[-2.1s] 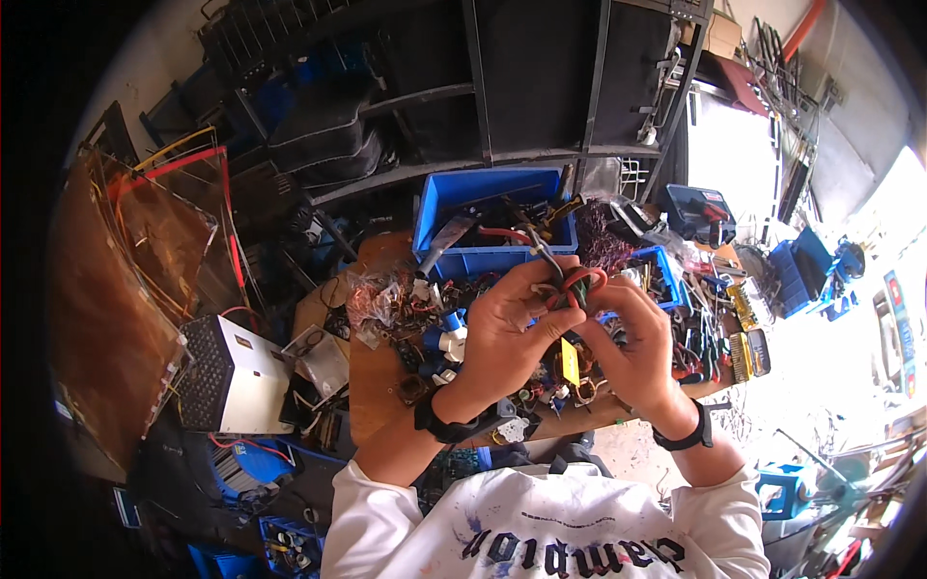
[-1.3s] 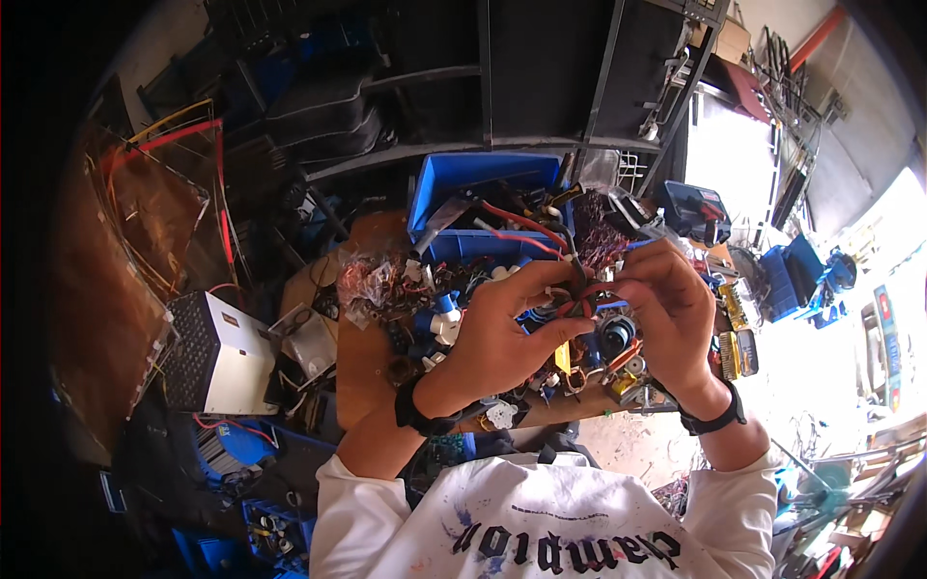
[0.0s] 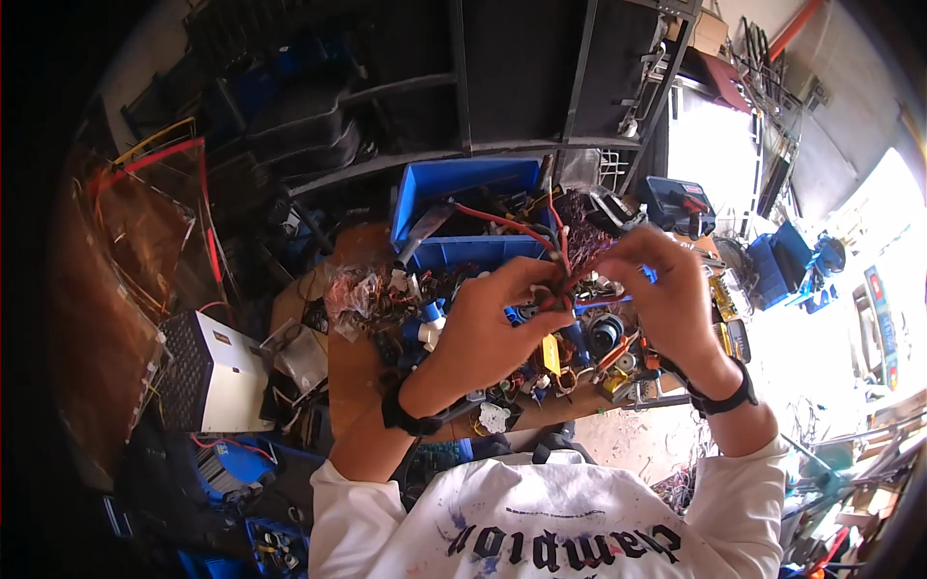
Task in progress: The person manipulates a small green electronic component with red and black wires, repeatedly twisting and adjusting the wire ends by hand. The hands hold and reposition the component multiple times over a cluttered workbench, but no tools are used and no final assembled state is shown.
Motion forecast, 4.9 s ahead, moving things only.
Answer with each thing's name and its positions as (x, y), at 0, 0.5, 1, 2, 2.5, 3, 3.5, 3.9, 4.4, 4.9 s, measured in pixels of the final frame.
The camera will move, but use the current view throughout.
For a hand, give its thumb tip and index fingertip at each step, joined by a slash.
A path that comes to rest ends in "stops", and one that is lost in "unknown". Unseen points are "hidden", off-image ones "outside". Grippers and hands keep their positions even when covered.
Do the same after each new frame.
green ferrite ring with red and black wires: (558, 292) (561, 304) (546, 302) (564, 308) (557, 317) (572, 325) (571, 337) (496, 313) (527, 308) (533, 292)
left hand: (565, 321)/(559, 277) (573, 327)/(566, 284) (548, 328)/(548, 288) (565, 337)/(561, 296) (558, 340)/(559, 301) (573, 352)/(575, 313) (570, 358)/(567, 321) (499, 331)/(496, 297) (542, 331)/(530, 285) (539, 318)/(525, 276)
right hand: (599, 275)/(605, 271) (586, 299)/(593, 276) (643, 267)/(651, 236) (594, 315)/(588, 274) (619, 300)/(628, 289) (604, 325)/(611, 304) (609, 340)/(615, 332) (697, 269)/(693, 271) (573, 343)/(575, 310) (548, 331)/(544, 320)

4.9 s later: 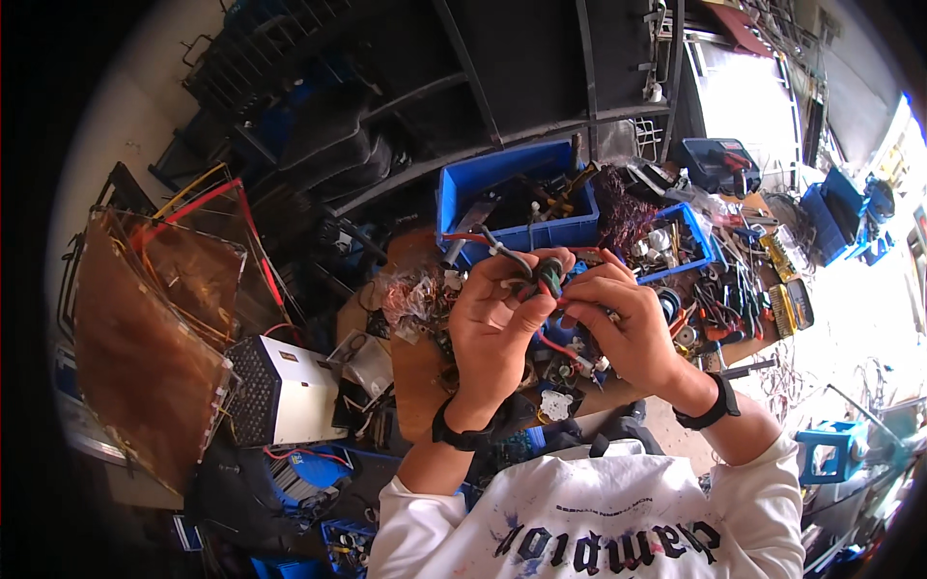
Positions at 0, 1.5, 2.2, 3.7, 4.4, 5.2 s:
green ferrite ring with red and black wires: (547, 275) (587, 309) (546, 258) (583, 262) stops
left hand: (551, 301)/(533, 260) (599, 345)/(564, 288) (518, 272)/(534, 237) (581, 294)/(570, 244) (583, 288)/(575, 245) (579, 283)/(570, 250)
right hand: (573, 313)/(567, 302) (581, 326)/(582, 318) (584, 283)/(585, 271) (585, 287)/(588, 282) (593, 293)/(592, 281) (606, 265)/(607, 236)

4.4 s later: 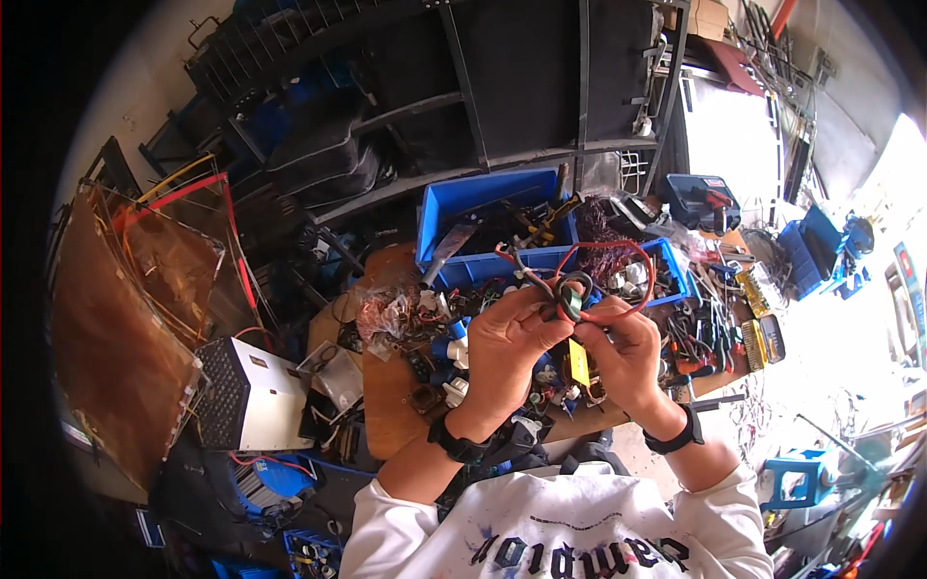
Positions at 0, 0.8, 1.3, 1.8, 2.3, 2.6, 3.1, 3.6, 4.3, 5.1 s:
green ferrite ring with red and black wires: (569, 300) (564, 296) (612, 304) (654, 295) (666, 294) (675, 290) (684, 295) (689, 300) (692, 321) (662, 332)
left hand: (568, 327)/(562, 285) (562, 320)/(554, 286) (610, 329)/(605, 289) (658, 313)/(646, 286) (666, 309)/(656, 281) (671, 307)/(658, 282) (679, 317)/(671, 285) (673, 321)/(667, 288) (685, 343)/(677, 309) (642, 352)/(630, 319)
right hand: (575, 331)/(575, 319) (590, 305)/(593, 277) (648, 279)/(639, 278) (698, 248)/(686, 250) (708, 229)/(693, 241) (721, 233)/(710, 209) (733, 227)/(722, 225) (726, 281)/(724, 275) (721, 305)/(716, 300) (760, 211)/(752, 204)

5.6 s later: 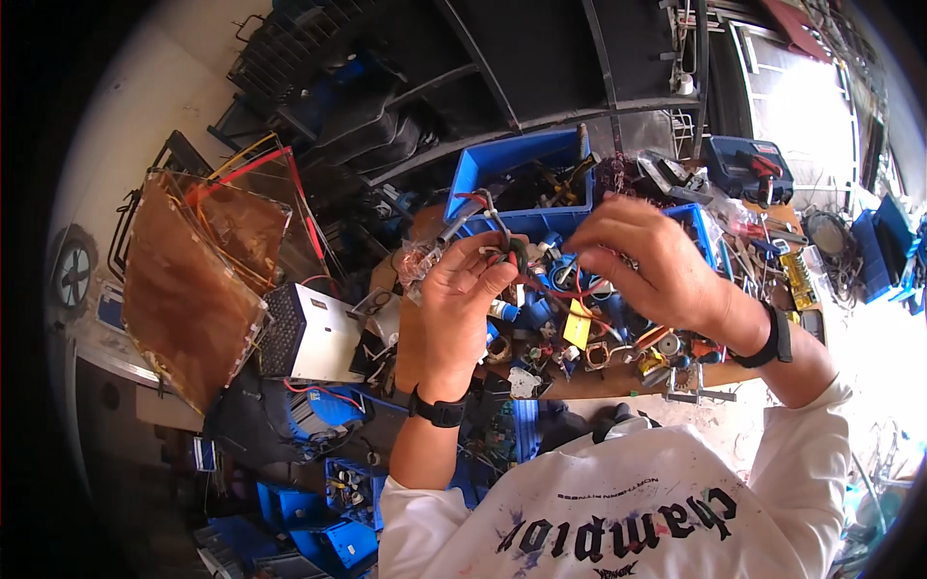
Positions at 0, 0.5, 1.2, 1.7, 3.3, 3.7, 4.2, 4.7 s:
green ferrite ring with red and black wires: (514, 256) (525, 264) (535, 258) (536, 243) (443, 264) (429, 261) (430, 267) (425, 269)
left hand: (510, 268)/(503, 235) (527, 288)/(505, 242) (536, 284)/(514, 238) (539, 258)/(521, 228) (453, 274)/(437, 253) (438, 279)/(427, 253) (437, 286)/(432, 258) (431, 281)/(427, 259)
right hand: (584, 267)/(582, 248) (559, 286)/(550, 269) (542, 260)/(557, 245) (549, 252)/(548, 233) (472, 198)/(482, 222) (490, 205)/(488, 209) (460, 233)/(469, 225) (460, 237)/(461, 215)

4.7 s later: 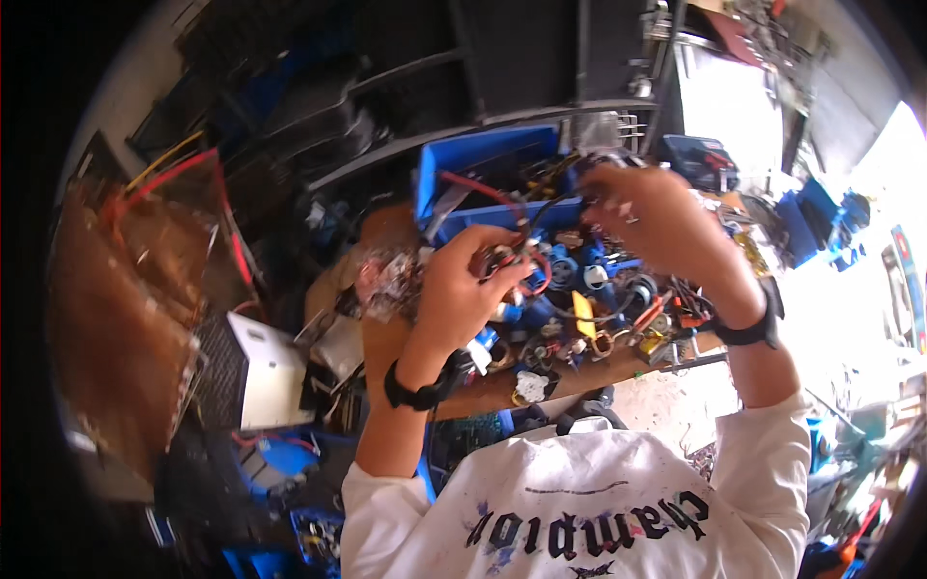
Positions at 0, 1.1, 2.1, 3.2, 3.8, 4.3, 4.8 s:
green ferrite ring with red and black wires: (519, 253) (475, 261) (476, 238) (489, 230) (491, 238) (499, 248) (509, 256)
left hand: (516, 271)/(506, 244) (489, 274)/(480, 243) (468, 234)/(472, 215) (456, 237)/(480, 203) (461, 252)/(485, 208) (476, 263)/(491, 219) (494, 278)/(502, 222)
right hand: (588, 209)/(583, 185) (609, 184)/(607, 179) (529, 255)/(529, 248) (506, 265)/(507, 255) (508, 263)/(503, 253) (511, 276)/(509, 260) (527, 283)/(526, 269)

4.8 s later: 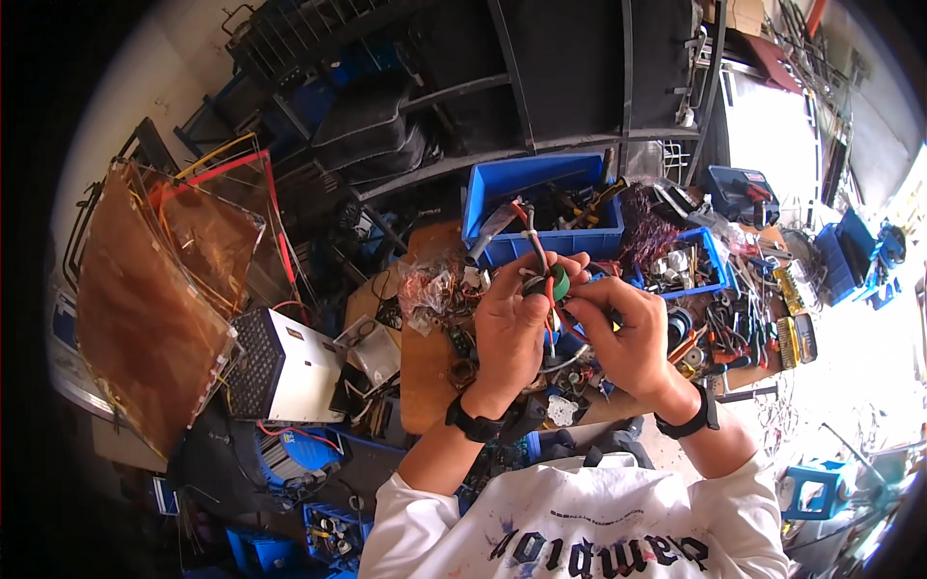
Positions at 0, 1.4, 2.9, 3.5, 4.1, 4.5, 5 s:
green ferrite ring with red and black wires: (556, 282) (564, 291) (571, 245) (610, 268) (628, 260) (618, 254) (613, 253)
left hand: (540, 302)/(552, 250) (545, 313)/(555, 263) (579, 250)/(576, 218) (626, 274)/(611, 243) (624, 266)/(611, 243) (630, 258)/(616, 235) (628, 260)/(613, 231)
right hand: (570, 309)/(571, 296) (583, 293)/(603, 276) (607, 288)/(602, 279) (654, 281)/(653, 262) (662, 193)/(686, 190) (669, 154)/(652, 174) (677, 222)/(686, 211)

